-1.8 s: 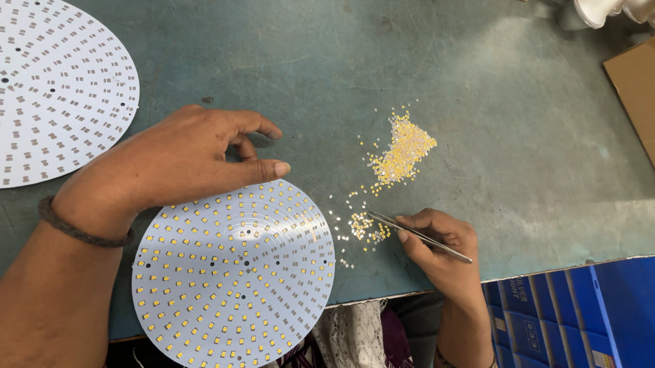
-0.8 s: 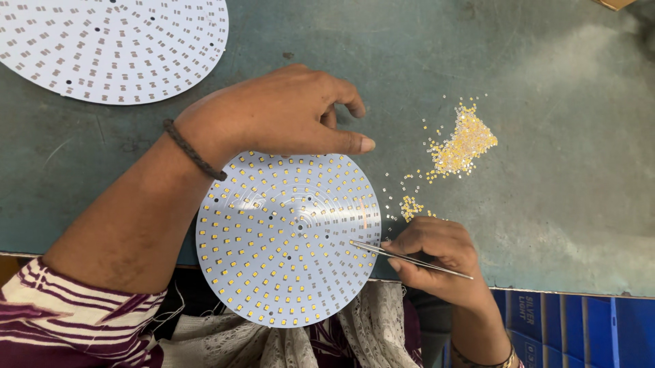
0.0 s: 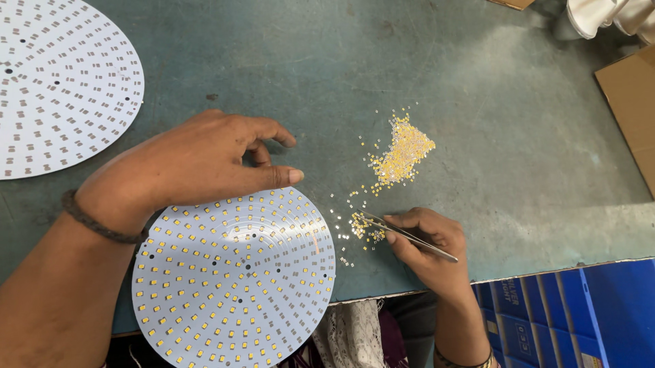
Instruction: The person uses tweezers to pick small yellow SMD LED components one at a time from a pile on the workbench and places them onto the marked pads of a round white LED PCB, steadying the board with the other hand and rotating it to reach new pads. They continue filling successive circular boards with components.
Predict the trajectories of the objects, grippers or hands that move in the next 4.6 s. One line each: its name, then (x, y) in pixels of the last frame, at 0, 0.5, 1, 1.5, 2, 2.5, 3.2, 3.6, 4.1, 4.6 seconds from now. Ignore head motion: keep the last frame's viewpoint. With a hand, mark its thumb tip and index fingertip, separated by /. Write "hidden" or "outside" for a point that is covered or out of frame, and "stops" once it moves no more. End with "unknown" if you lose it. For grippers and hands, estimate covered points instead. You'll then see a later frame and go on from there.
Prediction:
metal tweezers: (410, 237) (414, 237) (414, 242) (410, 243) (403, 248) (378, 279) (401, 241) (388, 218) (384, 223) (384, 223)
right hand: (389, 232)/(392, 221) (394, 229)/(398, 221) (390, 235)/(393, 227) (386, 237)/(387, 225) (380, 243)/(386, 236) (354, 280)/(363, 270) (377, 243)/(379, 229) (368, 223)/(369, 213) (362, 228)/(365, 216) (363, 229)/(367, 218)

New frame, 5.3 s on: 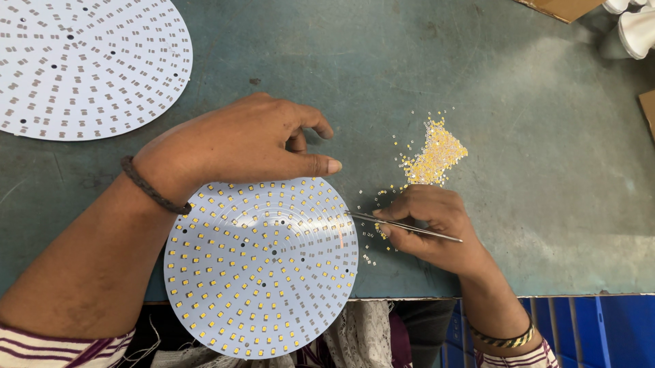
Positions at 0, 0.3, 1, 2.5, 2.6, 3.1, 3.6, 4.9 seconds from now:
metal tweezers: (405, 227) (408, 228) (413, 204) (413, 221) (411, 221) (412, 219) outside outside
left hand: (337, 173)/(322, 131) (338, 174)/(323, 132) (336, 169)/(322, 135) (333, 173)/(321, 135) (335, 172)/(321, 135) (327, 174)/(315, 137) outside/(435, 360) outside
right hand: (383, 230)/(388, 218) (387, 231)/(390, 219) (398, 220)/(391, 204) (400, 236)/(390, 221) (397, 234)/(388, 221) (399, 233)/(391, 218) outside/(445, 341) outside/(377, 366)

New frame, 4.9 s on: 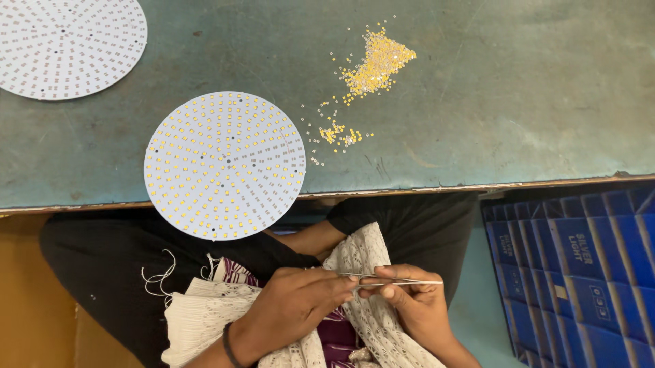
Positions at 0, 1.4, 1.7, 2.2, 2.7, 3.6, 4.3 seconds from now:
metal tweezers: (389, 280) (428, 199) (419, 195) (384, 183) (398, 143) (368, 109) (377, 79)
round white PCB with yellow LEDs: (225, 166) (225, 166) (226, 156) (239, 143) (206, 120) stops
left hand: (349, 298)/(351, 282) (270, 260)/(290, 256) (283, 252)/(305, 253) (273, 233)/(288, 225) (234, 266)/(251, 242) (287, 226)/(294, 226) (198, 246)/(202, 233)
right hand: (386, 289)/(377, 272) (430, 206)/(419, 189) (420, 200)/(410, 186) (395, 181)/(369, 169) (402, 143)/(377, 123) (365, 104)/(350, 84) (362, 61)/(353, 48)

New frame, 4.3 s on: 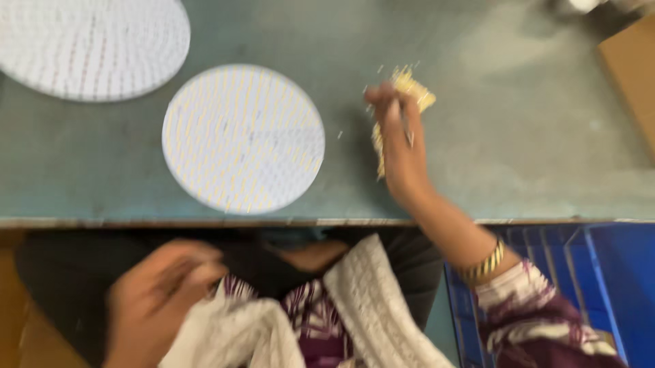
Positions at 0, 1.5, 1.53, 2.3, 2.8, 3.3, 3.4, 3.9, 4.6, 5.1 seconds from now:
metal tweezers: (404, 121) (325, 73) (334, 65) (385, 69) (423, 72) (462, 100) (447, 89) (459, 121) (449, 190) (424, 229)
pile of yellow SMD LEDs: (407, 98) (420, 105) (420, 105) (420, 105) (421, 111) (405, 118) (405, 118) (404, 114) (397, 122) (397, 122)
left hand: (206, 268)/(208, 253) (260, 280)/(258, 261) (262, 287)/(260, 266) (121, 185)/(103, 145) (210, 36)/(205, 13) (284, 30)/(289, 57) (265, 38)/(280, 61) (276, 28)/(267, 43) (288, 49)/(286, 72) (298, 50)/(299, 67)
right hand: (396, 105)/(382, 89) (313, 66)/(324, 47) (324, 59)/(336, 42) unknown

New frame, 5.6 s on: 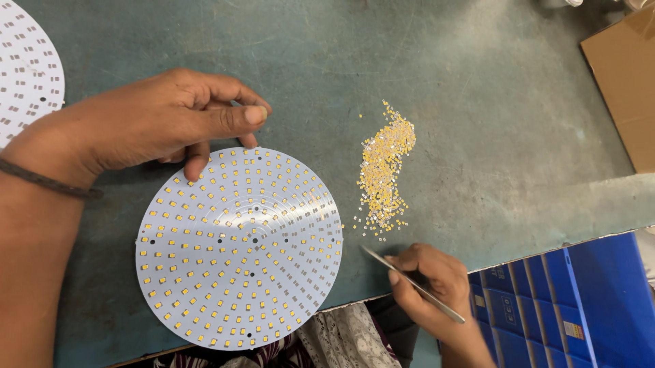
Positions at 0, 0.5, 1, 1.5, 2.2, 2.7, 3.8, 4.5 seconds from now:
metal tweezers: (413, 284) (400, 269) (355, 315) (337, 329) (391, 262) (353, 312) (407, 283) (399, 278)
left hand: (262, 117)/(263, 126) (262, 119)/(264, 124) (255, 112)/(246, 130) (256, 113)/(245, 128) (247, 112)/(246, 122) (244, 113)/(239, 131) (239, 117)/(239, 116) (236, 122)/(237, 113)
right hand: (391, 270)/(401, 269) (383, 256)/(394, 255) (328, 301)/(347, 301) (313, 311)/(326, 304) (374, 251)/(384, 248) (324, 304)/(339, 296) (385, 268)/(401, 273) (377, 266)/(394, 268)

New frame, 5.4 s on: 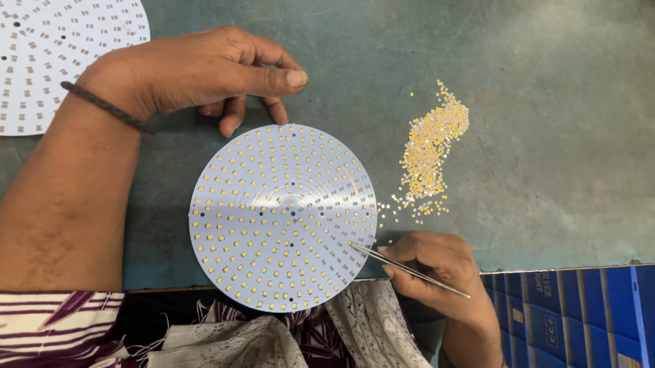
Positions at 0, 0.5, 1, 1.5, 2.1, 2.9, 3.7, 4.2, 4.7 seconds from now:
metal tweezers: (410, 270) (438, 231) (435, 228) (439, 228) (421, 252) (426, 234) (399, 264) (432, 254) (436, 245)
right hand: (386, 269)/(396, 260) (414, 230)/(419, 221) (413, 228)/(417, 215) (415, 225)/(418, 213) (398, 255)/(406, 245) (404, 232)/(407, 222) (377, 260)/(387, 254) (402, 245)/(408, 240) (412, 239)/(418, 227)

